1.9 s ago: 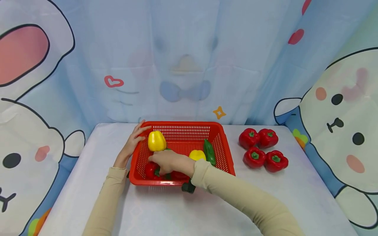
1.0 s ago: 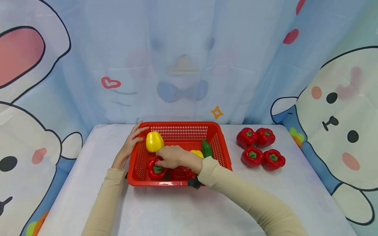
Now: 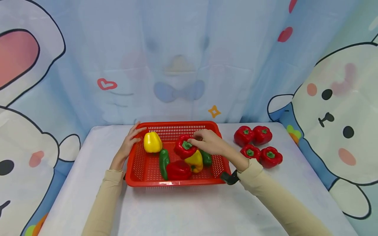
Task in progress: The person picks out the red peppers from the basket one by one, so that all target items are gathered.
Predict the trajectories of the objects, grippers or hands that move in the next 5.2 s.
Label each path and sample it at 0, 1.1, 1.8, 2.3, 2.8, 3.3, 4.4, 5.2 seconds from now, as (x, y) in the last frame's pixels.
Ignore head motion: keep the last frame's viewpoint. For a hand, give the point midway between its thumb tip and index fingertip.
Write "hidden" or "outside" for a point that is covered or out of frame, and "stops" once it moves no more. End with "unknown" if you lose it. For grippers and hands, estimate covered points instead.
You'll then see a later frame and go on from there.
red bell pepper: (185, 147) (248, 158) (255, 171) (257, 174) stops
right hand: (201, 143) (261, 156) (267, 169) (268, 172) (268, 172) (270, 165) (230, 144) (193, 155)

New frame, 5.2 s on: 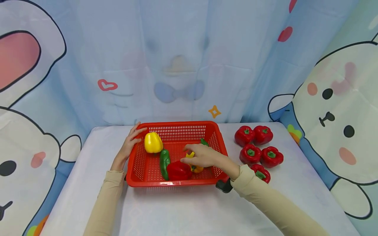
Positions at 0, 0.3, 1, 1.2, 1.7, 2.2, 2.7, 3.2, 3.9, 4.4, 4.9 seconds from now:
red bell pepper: (179, 170) (179, 170) (175, 168) (176, 160) (185, 155) (194, 152) (204, 151) (224, 150) (261, 151) (276, 157) (286, 164)
right hand: (193, 155) (185, 158) (183, 162) (186, 156) (196, 151) (207, 149) (217, 148) (237, 148) (273, 151) (288, 158) (296, 164)

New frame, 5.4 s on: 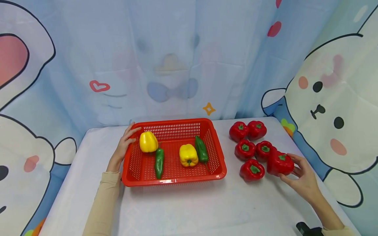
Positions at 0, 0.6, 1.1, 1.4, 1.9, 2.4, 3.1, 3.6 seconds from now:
red bell pepper: (280, 164) (276, 169) stops
right hand: (290, 163) (286, 167) (285, 166) (286, 163) (286, 164) (288, 161) (281, 145) (271, 138)

